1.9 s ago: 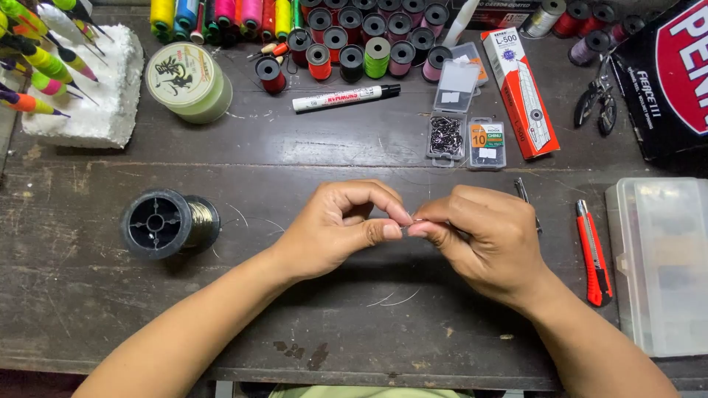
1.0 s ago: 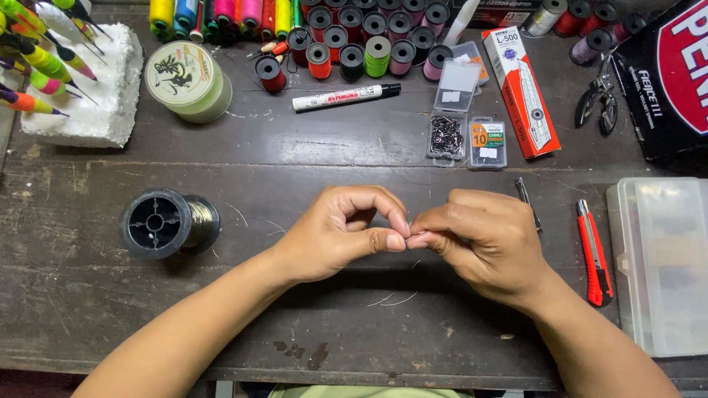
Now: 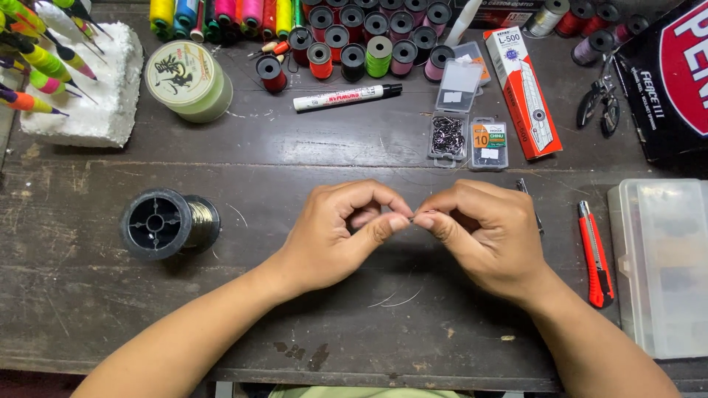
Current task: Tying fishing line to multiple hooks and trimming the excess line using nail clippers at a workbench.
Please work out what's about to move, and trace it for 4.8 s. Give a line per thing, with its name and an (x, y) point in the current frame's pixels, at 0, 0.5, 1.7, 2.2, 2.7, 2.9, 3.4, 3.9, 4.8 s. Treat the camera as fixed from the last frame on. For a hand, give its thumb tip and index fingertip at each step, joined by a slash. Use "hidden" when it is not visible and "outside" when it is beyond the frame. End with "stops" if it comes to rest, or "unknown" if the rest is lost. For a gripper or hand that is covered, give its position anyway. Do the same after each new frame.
small black fishing hook: (412, 219) (411, 215) (420, 222) (422, 223) (438, 203) (439, 194) (430, 208) (420, 223) (407, 247)
thin clear fishing line: hidden (401, 213) (399, 228) (398, 228) (404, 211) (405, 208) (411, 224) hidden hidden
left hand: (405, 218)/(405, 217) (392, 203)/(389, 212) (394, 211)/(335, 236) (390, 212)/(329, 237) (377, 194)/(336, 224) (383, 201)/(343, 228) (391, 204)/(401, 198) (396, 220)/(413, 205) (406, 250)/(422, 209)
right hand: (421, 216)/(423, 218) (416, 221)/(423, 218) (432, 229)/(452, 239) (434, 224)/(460, 242) (442, 211)/(488, 226) (451, 198)/(501, 214) (438, 210)/(495, 229) (430, 230)/(483, 241) (416, 246)/(472, 262)

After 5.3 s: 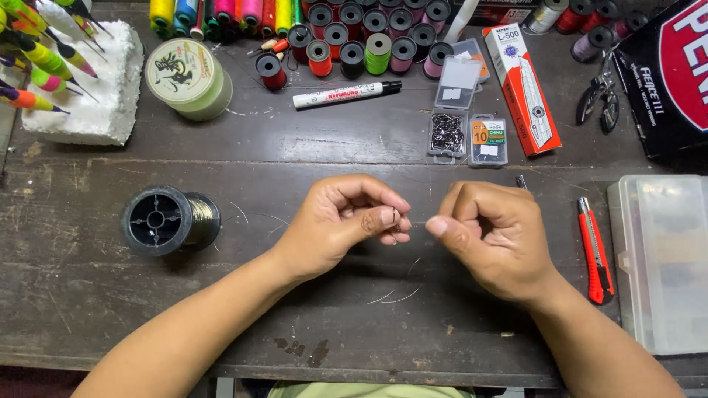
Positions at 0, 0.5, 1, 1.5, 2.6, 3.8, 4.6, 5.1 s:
metal nail clippers: (522, 184) (522, 184) (522, 184) (522, 184) (469, 197) (449, 215) (510, 196) (510, 213)
small black fishing hook: (394, 219) (394, 214) hidden hidden (401, 218) (411, 235) (404, 227) (377, 200)
thin clear fishing line: (417, 223) (419, 215) hidden hidden (402, 199) hidden hidden (378, 189)
left hand: (396, 215)/(404, 210) (389, 207)/(395, 202) (390, 204)/(396, 192) (384, 198)/(385, 197) (390, 207)/(394, 206) (405, 231)/(407, 231) (394, 216)/(395, 215) (365, 188)/(367, 186)
right hand: (430, 219)/(475, 240) (439, 206)/(488, 237) (432, 188)/(477, 229) (482, 160)/(508, 159) (475, 218)/(477, 212) (460, 242)/(477, 177) (502, 214)/(508, 167) (497, 202)/(513, 169)

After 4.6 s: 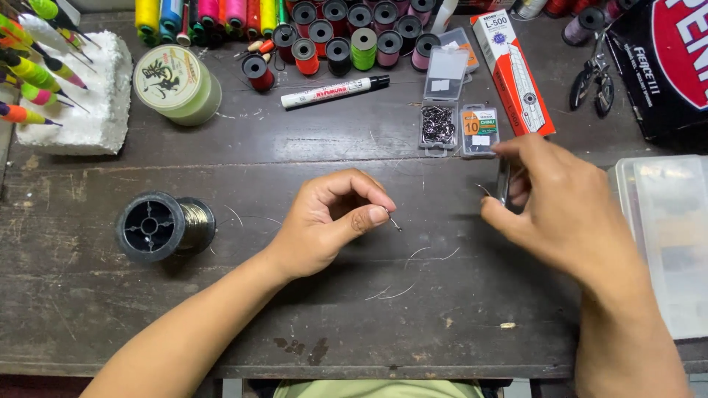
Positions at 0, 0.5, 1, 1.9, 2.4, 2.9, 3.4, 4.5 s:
metal nail clippers: (502, 186) (503, 203) (487, 225) stops
small black fishing hook: (394, 222) (363, 196) (391, 202) (429, 209) (435, 237) (366, 196) (382, 190) (417, 255)
small black fishing hook: hidden (316, 229) hidden hidden hidden hidden hidden (390, 190)
thin clear fishing line: hidden (363, 185) (381, 189) (412, 195) hidden hidden hidden hidden
left hand: (383, 212)/(385, 211) (349, 185)/(352, 183) (408, 240)/(418, 225) (255, 215)/(269, 217) (55, 214)/(72, 220) (311, 310)/(286, 306) (116, 87)/(116, 92) (329, 234)/(325, 235)
right hand: (496, 205)/(500, 157) (491, 193)/(507, 158) (413, 247)/(402, 239) (519, 144)/(507, 164) (446, 205)/(452, 219) (332, 270)/(304, 216) (389, 146)/(383, 178) (429, 236)/(420, 240)

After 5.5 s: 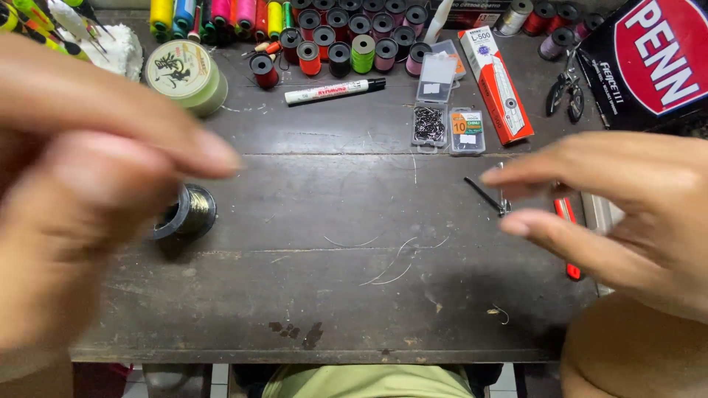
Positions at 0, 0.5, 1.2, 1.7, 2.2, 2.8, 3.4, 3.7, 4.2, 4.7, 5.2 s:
small black fishing hook: (434, 283) (435, 305) stops
right hand: (506, 235)/(490, 183) (390, 202)/(395, 198) (465, 151)/(447, 139) (462, 141)/(418, 174) (479, 106)/(476, 120) (464, 85)/(469, 69) (392, 163)/(400, 159) (427, 134)/(439, 137) (443, 125)/(453, 131) (415, 154)/(423, 162) (449, 101)/(462, 108)

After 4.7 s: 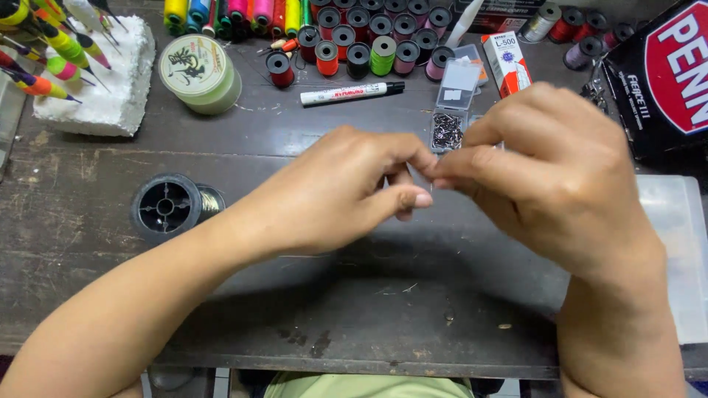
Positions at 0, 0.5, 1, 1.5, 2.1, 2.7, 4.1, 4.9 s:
small black fishing hook: (449, 312) (449, 312) (430, 292) (425, 290) (434, 248) stops
small black fishing hook: (346, 261) (346, 261) (351, 235) hidden hidden hidden (403, 193) (417, 213)
left hand: (424, 200)/(430, 190) (392, 176)/(405, 191) (374, 156)/(389, 172) (373, 152)/(388, 165) (394, 194)/(408, 207) (376, 196)/(389, 206) (386, 200)/(385, 203) (386, 233)/(383, 241)
right hand: (438, 157)/(446, 166) (472, 103)/(485, 111) (432, 175)/(451, 187) (389, 220)/(386, 234) (438, 218)/(432, 224) (446, 223)/(412, 216) (421, 207)/(417, 194) (384, 224)/(387, 216)

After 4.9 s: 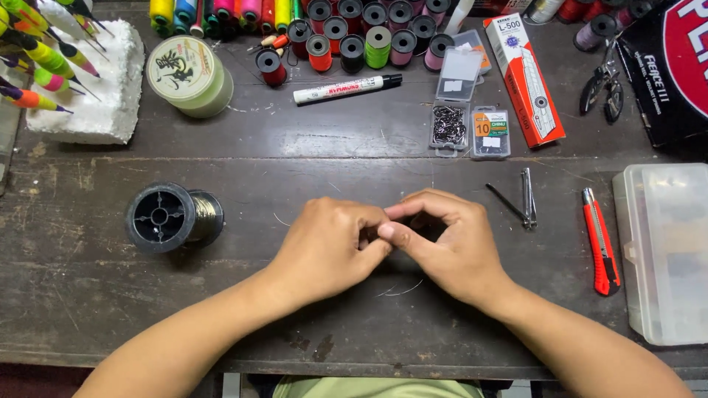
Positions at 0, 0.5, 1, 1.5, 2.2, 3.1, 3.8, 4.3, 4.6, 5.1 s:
small black fishing hook: (416, 216) (425, 229) (422, 230) (423, 228) (423, 228) hidden hidden hidden hidden (422, 257)
thin clear fishing line: hidden (442, 204) (439, 204) (407, 215) (406, 224) (399, 210) (400, 209) stops
left hand: (385, 236)/(382, 244) (387, 228)/(382, 236) (388, 220)/(384, 229) (386, 212)/(396, 216) (379, 210)/(390, 215) (393, 218)/(395, 187) (390, 212)/(392, 206) (395, 219)/(390, 215) (399, 218)/(397, 209) (387, 204)/(388, 198)
right hand: (382, 227)/(386, 218) (494, 149)/(480, 160) (466, 190)/(473, 192) (415, 202)/(419, 201) (421, 192)/(425, 194) (407, 207)/(407, 207) (401, 211)/(395, 205) (400, 211)/(402, 209) (407, 206)/(407, 210) (413, 198)/(413, 196)

